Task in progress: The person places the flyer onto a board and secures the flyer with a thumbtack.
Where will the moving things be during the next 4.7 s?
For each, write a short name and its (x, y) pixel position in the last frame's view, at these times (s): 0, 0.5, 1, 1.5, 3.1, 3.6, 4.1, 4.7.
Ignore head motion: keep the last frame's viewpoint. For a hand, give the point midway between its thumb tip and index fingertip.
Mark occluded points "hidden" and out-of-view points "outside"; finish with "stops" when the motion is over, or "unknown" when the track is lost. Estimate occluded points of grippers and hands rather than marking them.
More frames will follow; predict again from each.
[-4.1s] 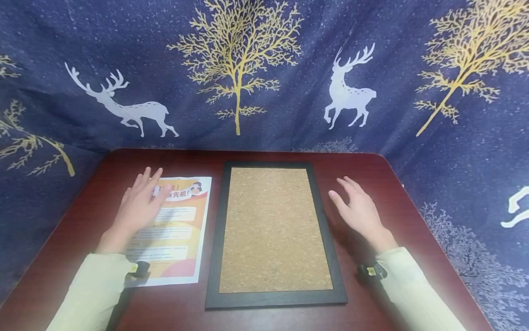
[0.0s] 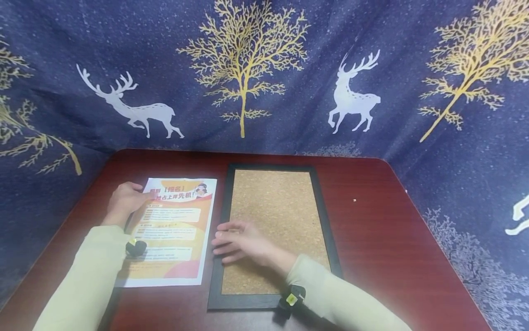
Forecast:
right hand: (214, 234) (209, 236) (206, 239) (204, 241) (205, 238) (209, 237) (213, 234) (205, 236)

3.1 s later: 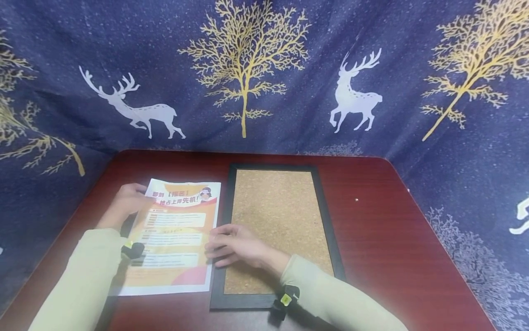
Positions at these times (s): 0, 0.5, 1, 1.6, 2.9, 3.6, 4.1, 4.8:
colorful printed flyer: (174, 234) (169, 232) (168, 229) (168, 225) (182, 225) (200, 226) (215, 227) (240, 227)
right hand: (207, 238) (211, 236) (215, 234) (207, 236) (215, 234) (236, 233) (251, 233) (275, 229)

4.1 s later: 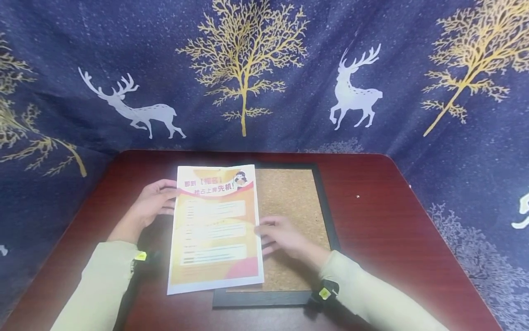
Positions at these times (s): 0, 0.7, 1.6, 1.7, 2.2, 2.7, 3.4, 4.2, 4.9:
colorful printed flyer: (216, 226) (238, 226) (263, 227) (266, 227) (274, 226) (281, 223) stops
left hand: (178, 190) (197, 191) (223, 190) (225, 190) (235, 189) (242, 187) (243, 183) (243, 184) (238, 185)
right hand: (252, 232) (275, 227) (301, 228) (303, 228) (313, 229) (319, 227) (320, 222) (318, 222) (329, 223)

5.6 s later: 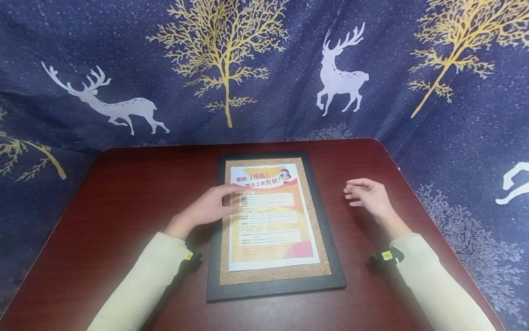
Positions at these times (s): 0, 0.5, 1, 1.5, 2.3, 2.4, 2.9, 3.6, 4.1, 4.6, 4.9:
small metal thumbtack: (348, 182) (348, 182) (348, 182) (347, 182) (347, 181) (347, 181) (347, 180) (342, 179) (330, 176) (318, 175) (312, 175)
left hand: (243, 200) (248, 215) (248, 217) (249, 219) stops
right hand: (347, 185) (355, 182) (349, 181) (348, 182) (348, 182) (348, 182) (348, 182) (344, 180) (332, 177) (318, 177) (312, 177)

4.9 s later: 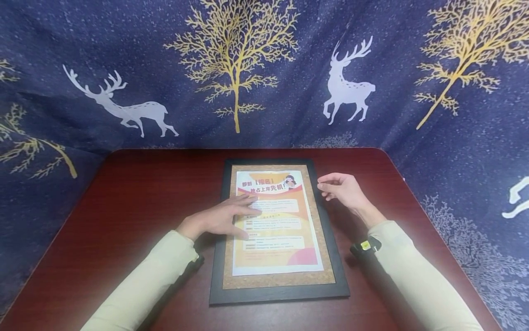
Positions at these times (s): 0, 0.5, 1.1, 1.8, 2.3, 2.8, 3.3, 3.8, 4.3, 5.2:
small metal thumbtack: (318, 181) (314, 180) (305, 177) (292, 175) (283, 174) (276, 174) (274, 173) stops
right hand: (318, 184) (315, 182) (305, 179) (290, 177) (282, 176) (277, 176) (274, 174) stops

